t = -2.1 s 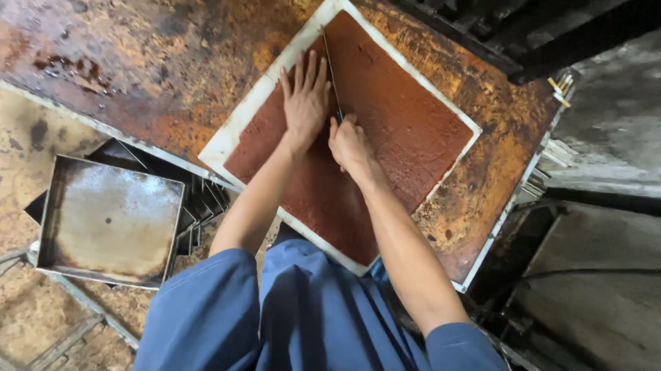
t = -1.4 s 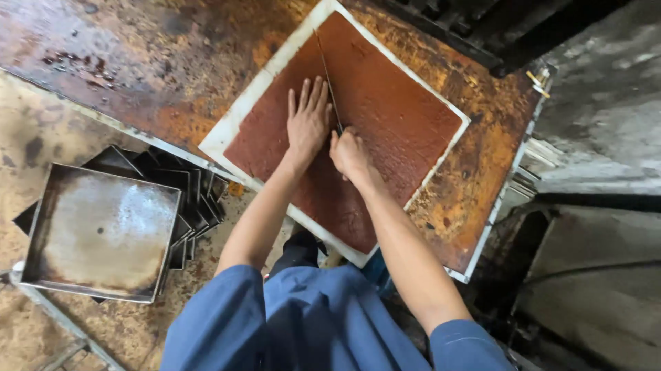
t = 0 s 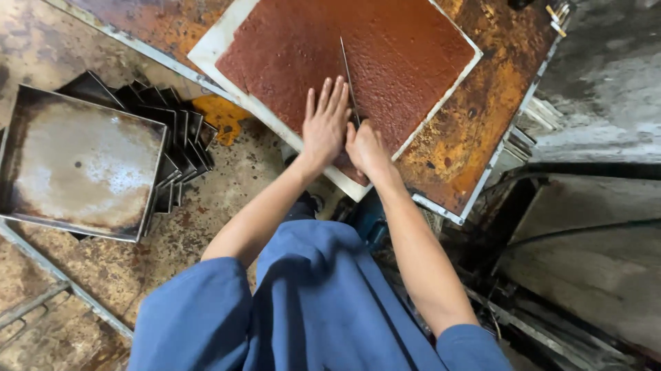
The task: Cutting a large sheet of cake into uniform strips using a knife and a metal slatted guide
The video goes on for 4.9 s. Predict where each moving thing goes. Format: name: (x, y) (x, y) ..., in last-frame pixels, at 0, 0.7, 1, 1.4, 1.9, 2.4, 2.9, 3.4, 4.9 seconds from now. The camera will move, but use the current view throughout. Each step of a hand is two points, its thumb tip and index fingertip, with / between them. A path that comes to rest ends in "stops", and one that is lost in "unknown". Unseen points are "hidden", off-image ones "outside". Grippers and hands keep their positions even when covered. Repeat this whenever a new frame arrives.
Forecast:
long knife with dark handle: (350, 88) (355, 128) (358, 135) (359, 162) (365, 201) (381, 221) (393, 140) outside outside
left hand: (351, 110)/(349, 84) (355, 141)/(352, 118) (358, 147)/(356, 124) (356, 149)/(355, 126) (358, 152)/(357, 129) (355, 150)/(353, 127) (349, 119)/(358, 95) outside outside
right hand: (351, 122)/(361, 133) (354, 161)/(363, 169) (362, 167)/(371, 174) (361, 192)/(370, 192) (367, 237)/(377, 236) (386, 257)/(395, 249) (389, 182)/(389, 180) (372, 13)/(378, 29) outside

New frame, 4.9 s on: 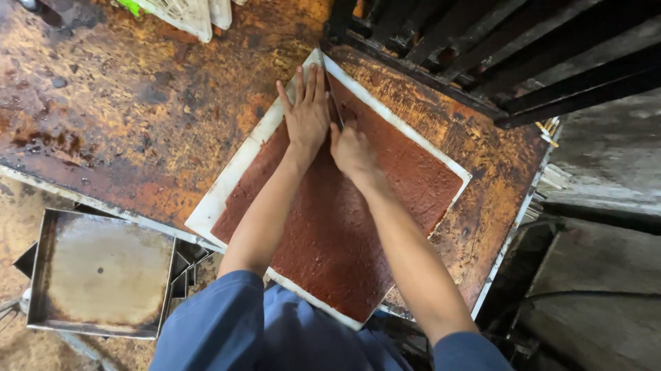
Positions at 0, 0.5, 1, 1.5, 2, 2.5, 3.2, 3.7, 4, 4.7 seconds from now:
long knife with dark handle: (336, 107) (334, 114) (341, 133) (339, 128) (349, 165) (354, 191) (364, 221) (365, 235) (368, 237) (375, 272)
left hand: (327, 94)/(319, 66) (327, 90)/(319, 65) (326, 92)/(319, 68) (336, 128)/(330, 101) (336, 126)/(330, 100) (345, 174)/(340, 149) (357, 212)/(353, 190) (368, 244)/(363, 224) (371, 253)/(366, 235) (373, 268)/(369, 251)
right hand: (333, 125)/(345, 133) (335, 142)/(348, 146) (341, 163)/(349, 180) (340, 151)/(350, 167) (353, 201)/(363, 210) (355, 222)/(366, 226) (367, 254)/(377, 253) (368, 269)/(376, 269) (372, 268)/(382, 270) (375, 301)/(381, 303)

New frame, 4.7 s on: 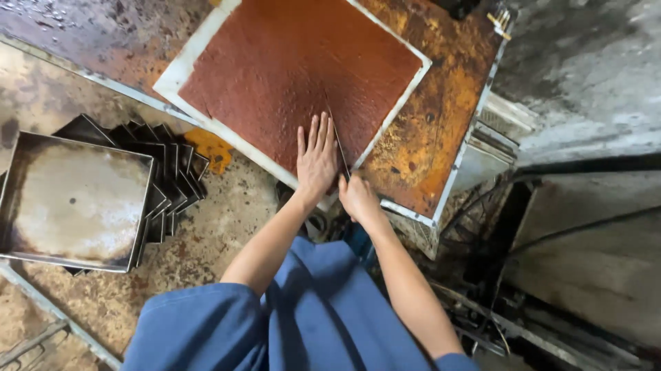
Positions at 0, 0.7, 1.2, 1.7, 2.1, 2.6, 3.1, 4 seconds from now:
long knife with dark handle: (340, 149) (345, 175) (347, 192) (367, 160) (355, 90) (326, 16) (327, 7) (326, 3)
left hand: (337, 142)/(331, 119) (335, 143)/(331, 120) (335, 142)/(331, 117) (337, 141)/(332, 118) (312, 62)/(309, 41) (324, 12)/outside stops
right hand: (340, 175)/(348, 187) (345, 203)/(351, 213) (347, 222)/(354, 222) (351, 197)/(353, 201) (350, 126)/(352, 122) (324, 35)/(337, 43) (317, 15)/(329, 40) (323, 23)/(339, 30)

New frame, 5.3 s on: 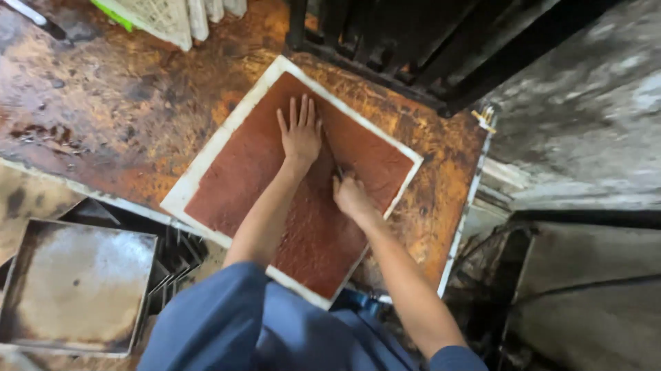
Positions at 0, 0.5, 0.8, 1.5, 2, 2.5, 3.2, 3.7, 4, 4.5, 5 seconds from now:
long knife with dark handle: (334, 157) (336, 162) (340, 177) (350, 207) (359, 241) (356, 240) (378, 286) (365, 209) (350, 149) (352, 142) (353, 153)
left hand: (320, 121)/(311, 101) (333, 168)/(327, 146) (339, 187)/(333, 165) (351, 218)/(345, 196) (353, 229)/(348, 208) (352, 231)/(346, 209) (355, 231)/(349, 210) (343, 218)/(341, 202) (344, 139)/(337, 117) stops
right hand: (334, 178)/(348, 176) (340, 192)/(353, 193) (342, 207)/(353, 211) (352, 235)/(364, 236) (364, 272)/(372, 276) (357, 266)/(366, 268) (389, 330)/(396, 319) (363, 244)/(374, 243) (348, 176)/(360, 172) (348, 172)/(357, 177) (354, 178)/(363, 182)

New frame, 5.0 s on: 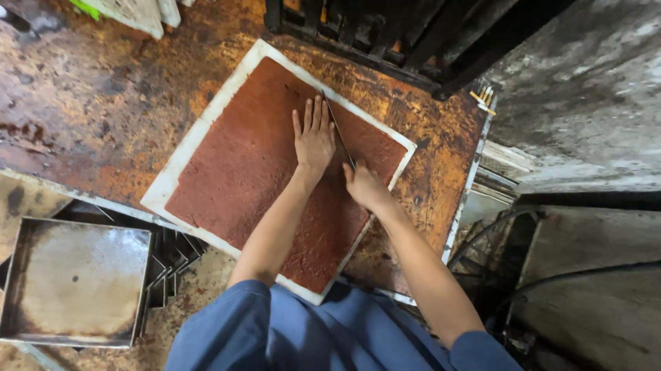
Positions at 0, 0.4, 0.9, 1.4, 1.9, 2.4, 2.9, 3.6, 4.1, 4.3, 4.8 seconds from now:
long knife with dark handle: (341, 139) (350, 162) (349, 161) (361, 203) (376, 251) (372, 204) (368, 156) (373, 160) (375, 185) (369, 170) (381, 205)
left hand: (332, 124)/(325, 103) (338, 136)/(330, 115) (353, 197)/(353, 171) (356, 197)/(351, 174) (360, 198)/(352, 174) (356, 199)/(350, 176) (359, 142)/(352, 119) (360, 142)/(353, 120) (364, 168)/(356, 145) stops
right hand: (342, 166)/(354, 170) (348, 186)/(362, 186) (352, 191)/(364, 199) (359, 231)/(367, 238) (378, 284)/(383, 282) (358, 238)/(358, 240) (364, 199)/(367, 171) (366, 176)/(365, 147) (373, 219)/(372, 186) (371, 199)/(371, 171) (382, 248)/(383, 213)

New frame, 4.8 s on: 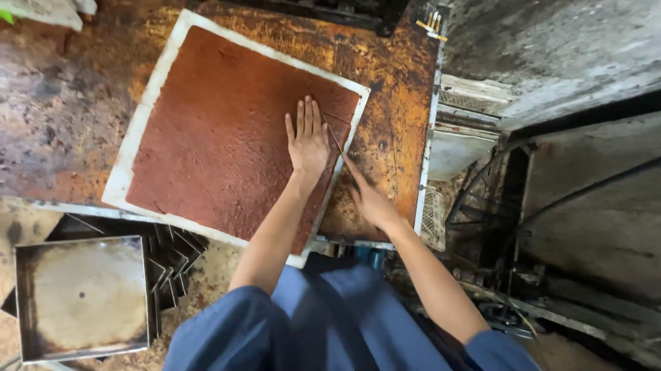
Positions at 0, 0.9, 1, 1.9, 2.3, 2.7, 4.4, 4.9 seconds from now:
long knife with dark handle: (340, 150) (378, 126) (361, 121) (354, 125) (358, 151) (382, 210) hidden hidden
left hand: (325, 125)/(314, 102) (340, 117)/(328, 90) (343, 111)/(332, 87) (345, 108)/(337, 83) (336, 112)/(327, 87) (368, 124)/(360, 107) outside outside
right hand: (350, 194)/(343, 158) (371, 168)/(380, 167) (360, 160)/(372, 163) (357, 150)/(365, 157) (357, 157)/(364, 166) (377, 243)/(380, 235) unknown

